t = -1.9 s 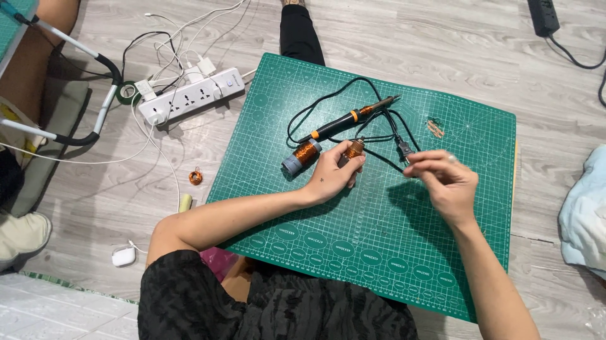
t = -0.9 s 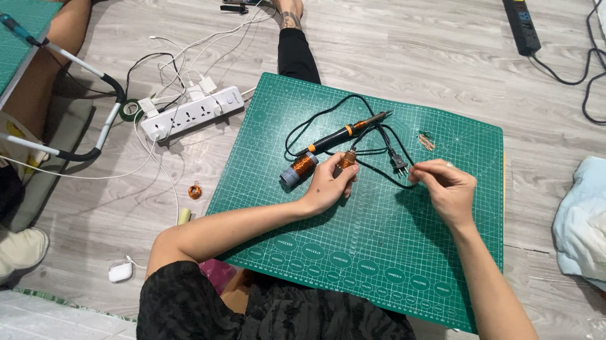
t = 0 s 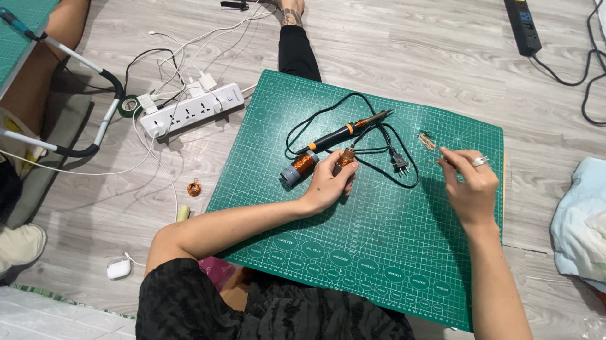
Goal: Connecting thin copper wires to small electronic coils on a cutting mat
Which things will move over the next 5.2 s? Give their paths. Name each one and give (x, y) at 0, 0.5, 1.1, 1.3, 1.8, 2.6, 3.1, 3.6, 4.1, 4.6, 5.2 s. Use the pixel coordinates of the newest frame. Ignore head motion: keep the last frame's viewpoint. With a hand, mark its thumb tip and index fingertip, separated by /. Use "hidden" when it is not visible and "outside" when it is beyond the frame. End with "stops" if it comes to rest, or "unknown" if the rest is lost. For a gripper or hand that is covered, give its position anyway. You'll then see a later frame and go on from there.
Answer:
small copper ring coil with wire: hidden hidden (467, 171) (469, 163) hidden hidden (476, 156) (467, 162) (457, 167) (458, 163) (459, 158)
left hand: (354, 163)/(357, 165) (356, 163)/(356, 167) (356, 164)/(356, 167) (357, 164)/(356, 167) (356, 163)/(355, 167) (357, 163)/(357, 166) (357, 164)/(357, 167) (357, 164)/(357, 167) (348, 154)/(352, 160) (345, 151)/(349, 155) (345, 150)/(347, 156)
right hand: (442, 157)/(443, 148) (443, 164)/(433, 157) (469, 179)/(466, 161) (467, 164)/(465, 152) (459, 151)/(465, 153) (448, 159)/(458, 152) (466, 153)/(477, 140) (453, 160)/(462, 147) (434, 168)/(444, 158) (458, 155)/(457, 148) (464, 153)/(466, 144)

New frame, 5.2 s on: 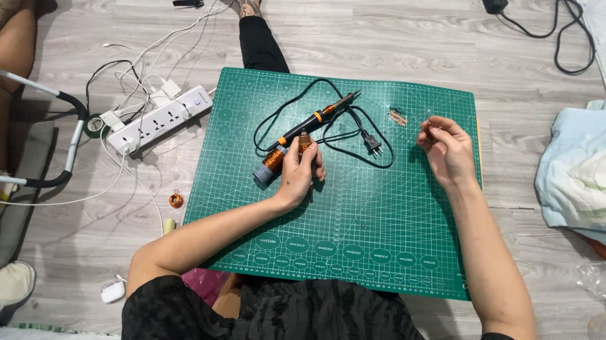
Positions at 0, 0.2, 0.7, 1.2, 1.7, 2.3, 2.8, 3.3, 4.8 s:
small copper ring coil with wire: (429, 133) hidden hidden hidden (450, 131) hidden hidden hidden (439, 128)
right hand: (433, 127)/(433, 117) (435, 132)/(433, 117) (427, 127)/(422, 116) (428, 132)/(420, 123) (461, 137)/(452, 110) (430, 131)/(436, 119) (445, 126)/(446, 112) (438, 126)/(443, 114) (440, 131)/(435, 118)

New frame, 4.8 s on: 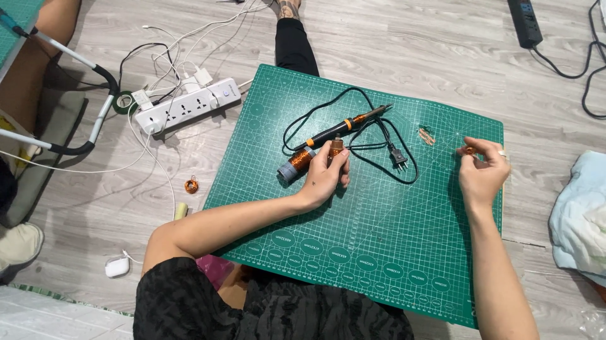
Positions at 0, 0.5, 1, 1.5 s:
copper-wire-wrapped stick spool: (336, 150) (334, 154) (266, 88) (270, 87)
left hand: (346, 153)/(348, 154) (346, 155)/(346, 158) (276, 78)/(283, 91) (282, 81)/(282, 83)
right hand: (468, 154)/(466, 141) (464, 145)/(467, 130) (433, 170)/(418, 167) (447, 162)/(440, 165)

